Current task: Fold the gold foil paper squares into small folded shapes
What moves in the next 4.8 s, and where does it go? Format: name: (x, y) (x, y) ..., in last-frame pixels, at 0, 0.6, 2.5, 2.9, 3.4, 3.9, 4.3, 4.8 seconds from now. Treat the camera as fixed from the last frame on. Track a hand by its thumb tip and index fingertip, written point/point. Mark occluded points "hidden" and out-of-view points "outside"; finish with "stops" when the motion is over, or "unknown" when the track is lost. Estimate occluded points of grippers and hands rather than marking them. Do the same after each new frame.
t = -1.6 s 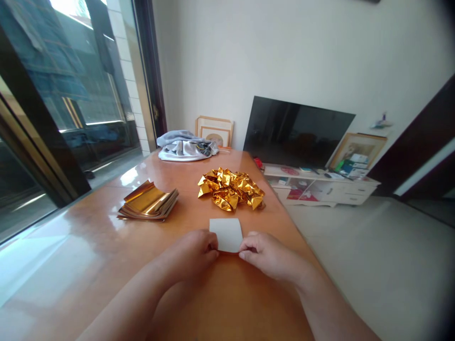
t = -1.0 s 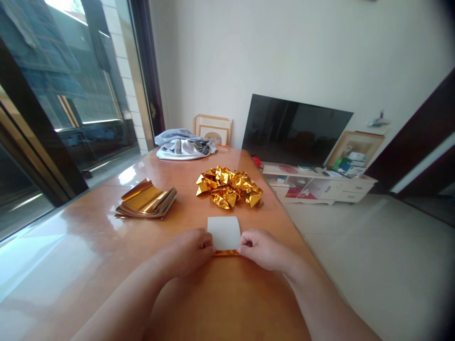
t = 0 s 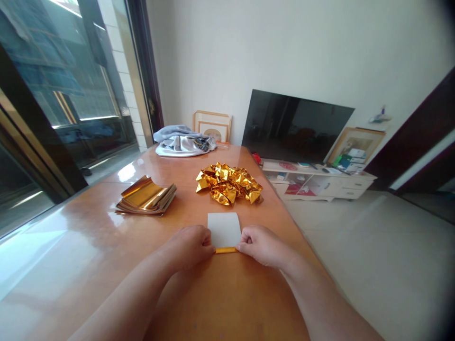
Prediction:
left hand: (212, 249)/(205, 252) (214, 239)/(206, 252) (218, 256)/(227, 263) (215, 254)/(224, 264) (216, 255)/(229, 260) (194, 257)/(208, 267) (201, 243)/(208, 248) (210, 258)/(222, 265)
right hand: (239, 247)/(244, 249) (239, 248)/(244, 250) (240, 256)/(235, 261) (246, 272)/(235, 264) (239, 269)/(233, 261) (239, 272)/(236, 267) (238, 271)/(236, 267) (245, 265)/(246, 270)

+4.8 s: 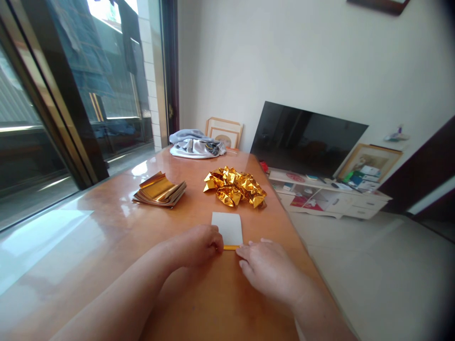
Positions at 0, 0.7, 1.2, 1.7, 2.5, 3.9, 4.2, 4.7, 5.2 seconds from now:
gold foil paper sheet with white back: (227, 231) (227, 230) (232, 215) (228, 212) (221, 221) (224, 231) (224, 231) stops
left hand: (212, 250)/(222, 258) (215, 248)/(222, 256) (224, 217)/(215, 223) (220, 223)/(220, 225) (220, 240)/(224, 243) (209, 241)/(213, 242) (208, 242)/(212, 243) (213, 242)/(223, 244) (225, 250)/(228, 255)
right hand: (244, 259)/(244, 266) (243, 246)/(240, 248) (237, 229)/(240, 234) (241, 223)/(242, 221) (236, 243)/(235, 246) (236, 245)/(237, 246) (239, 243)/(237, 245) (242, 246)/(239, 243) (246, 242)/(242, 241)

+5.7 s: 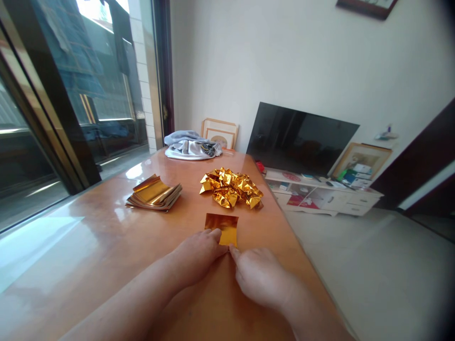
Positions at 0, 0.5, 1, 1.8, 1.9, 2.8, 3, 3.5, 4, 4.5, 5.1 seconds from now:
left hand: (221, 256)/(228, 256) (217, 263)/(230, 253) (212, 266)/(221, 263) (190, 252)/(194, 257) (195, 244)/(198, 249) (204, 247)/(205, 246) (204, 247)/(205, 246) (202, 242)/(205, 243) (212, 224)/(207, 229) (211, 227)/(207, 231) (211, 247)/(218, 252)
right hand: (242, 267)/(230, 250) (246, 276)/(233, 249) (245, 277)/(232, 249) unknown

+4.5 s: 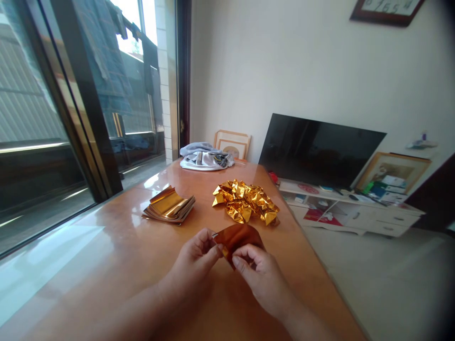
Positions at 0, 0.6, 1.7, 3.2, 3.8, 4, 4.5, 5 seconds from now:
gold foil paper sheet with white back: (238, 242) (247, 255) (231, 253) stops
left hand: (227, 247)/(221, 251) (226, 270)/(233, 277) (221, 275)/(225, 280) (215, 264)/(214, 267) (214, 264)/(217, 264) (223, 268)/(231, 268) (228, 281)/(231, 285) (230, 283)/(233, 283)
right hand: (235, 258)/(234, 264) (264, 230)/(246, 234) (247, 272)/(245, 278) (246, 268)/(246, 271) (245, 268)/(246, 271) (246, 269)/(247, 266) (246, 268)/(253, 266) (255, 263)/(256, 269)

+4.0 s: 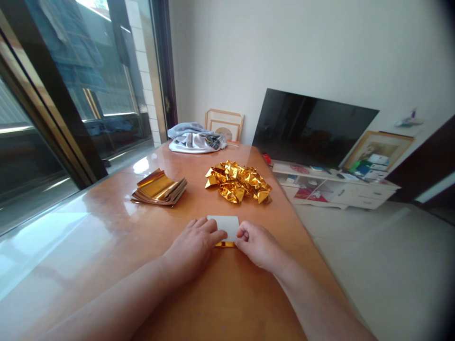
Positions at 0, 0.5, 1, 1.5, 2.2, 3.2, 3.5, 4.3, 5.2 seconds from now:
left hand: (216, 244)/(223, 243) (221, 254)/(224, 257) (223, 256)/(226, 256) (226, 259)/(226, 256) (211, 260)/(207, 260) (196, 247)/(191, 260) (203, 239)/(209, 236) (212, 252)/(215, 245) (211, 221)/(215, 230)
right hand: (238, 243)/(239, 241) (239, 242)/(245, 240) (247, 237)/(248, 242) (244, 266)/(239, 244) (254, 270)/(238, 243) (249, 261)/(238, 248) (244, 252)/(242, 251) (247, 228)/(244, 232) (240, 223)/(238, 228)

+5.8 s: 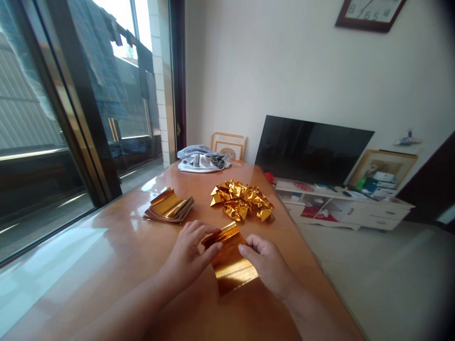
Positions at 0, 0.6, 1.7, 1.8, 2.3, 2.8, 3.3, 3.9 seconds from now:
gold foil paper sheet with white back: (230, 260) (229, 269) (234, 277) (234, 279) (243, 270) (230, 246) (230, 275) (223, 275)
left hand: (219, 244)/(219, 233) (221, 247)/(220, 251) (231, 257)/(227, 261) (231, 257)/(227, 265) (227, 255)/(227, 263) (228, 243)/(230, 256) (227, 258)/(232, 256) (217, 253)/(224, 248)
right hand: (240, 246)/(246, 255) (234, 254)/(237, 261) (237, 258)/(235, 261) (236, 259)/(236, 262) (247, 242)/(247, 249) (238, 256)/(235, 258) (247, 238)/(244, 230) (237, 252)/(239, 246)

